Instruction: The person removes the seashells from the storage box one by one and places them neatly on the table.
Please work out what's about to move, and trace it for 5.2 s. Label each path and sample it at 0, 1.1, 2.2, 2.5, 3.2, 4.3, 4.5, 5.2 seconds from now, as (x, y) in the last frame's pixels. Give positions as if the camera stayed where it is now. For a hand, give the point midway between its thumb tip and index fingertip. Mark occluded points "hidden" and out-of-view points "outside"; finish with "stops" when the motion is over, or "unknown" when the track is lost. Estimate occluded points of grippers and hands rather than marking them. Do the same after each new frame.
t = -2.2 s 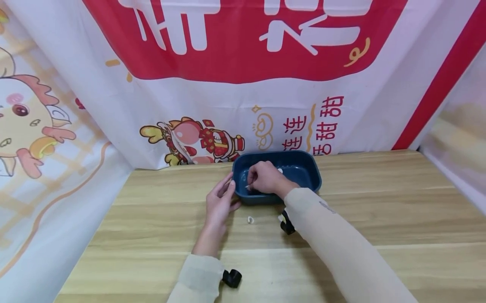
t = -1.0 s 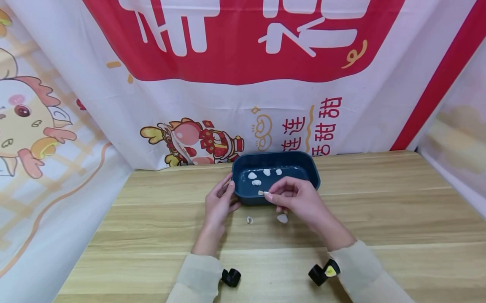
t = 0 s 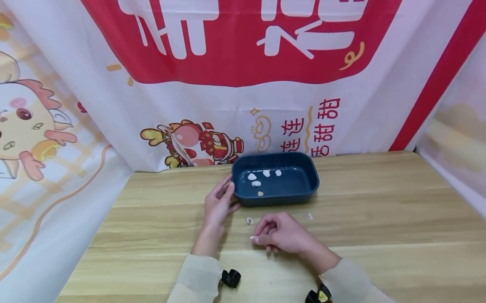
right hand: (251, 237) (246, 242) (246, 242) (247, 243) (252, 220) (254, 182) stops

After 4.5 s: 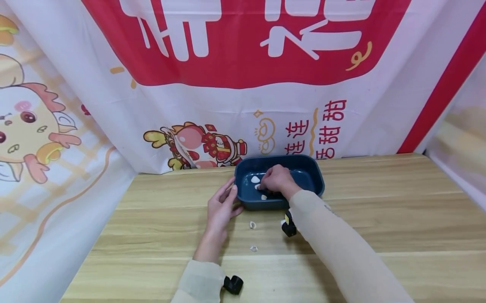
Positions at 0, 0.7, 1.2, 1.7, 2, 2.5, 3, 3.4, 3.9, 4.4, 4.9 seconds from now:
large oval white seashell: (259, 187) (258, 189) (258, 188) (258, 188) (255, 179) (260, 179) (268, 199) (278, 216) (289, 242) (289, 246) (290, 246)
right hand: (257, 185) (257, 188) (256, 187) (255, 185) (254, 177) (261, 176) (269, 195) (277, 212) (287, 238) (288, 244) (288, 244)

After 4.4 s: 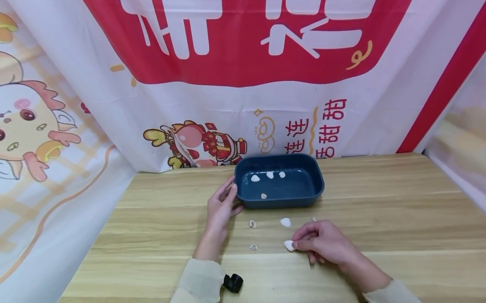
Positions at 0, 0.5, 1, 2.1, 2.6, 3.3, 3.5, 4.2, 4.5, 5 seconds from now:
small tan seashell: (264, 196) (264, 196) (264, 196) (264, 196) (264, 196) (264, 196) (264, 196) (264, 196) (257, 196) (251, 195)
right hand: (287, 243) (288, 242) (289, 242) (288, 245) (288, 244) (281, 187) (278, 184) (266, 194) (256, 195) (247, 195)

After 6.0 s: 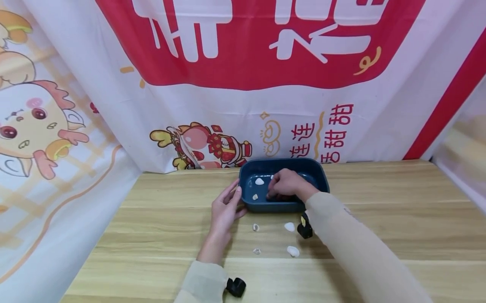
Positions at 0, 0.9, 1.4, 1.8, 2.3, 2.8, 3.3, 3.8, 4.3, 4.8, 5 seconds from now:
small tan seashell: (255, 197) (254, 198) (253, 197) (252, 198) (254, 198) (253, 199) (253, 194) (263, 185) (286, 201) (313, 225) (318, 237)
right hand: (265, 193) (251, 195) (251, 194) (251, 194) (251, 193) (250, 194) (249, 191) (260, 184) (282, 198) (308, 224) (314, 235)

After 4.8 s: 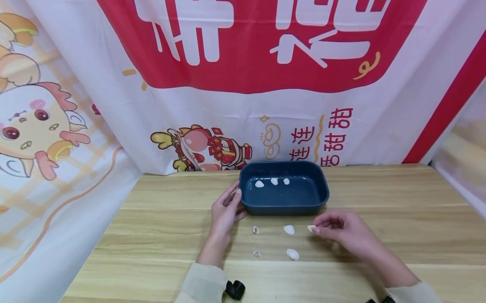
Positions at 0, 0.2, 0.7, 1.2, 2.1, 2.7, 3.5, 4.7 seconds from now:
small tan seashell: (312, 228) (318, 240) (323, 249) stops
right hand: (307, 226) (313, 237) (318, 249) (319, 250) (320, 249) (294, 184) (283, 181) (281, 183)

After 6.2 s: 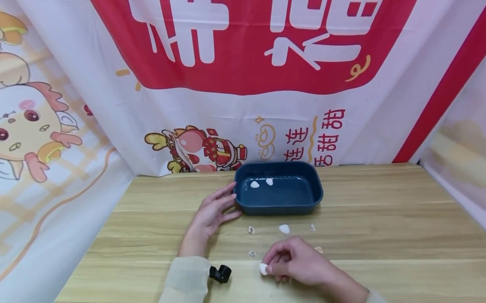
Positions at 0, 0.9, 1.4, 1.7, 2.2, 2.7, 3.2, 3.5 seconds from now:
round white seashell: (264, 269) (252, 281) stops
right hand: (261, 267) (249, 280) (250, 279) (248, 282) (250, 274) (272, 193) (269, 180) (269, 181)

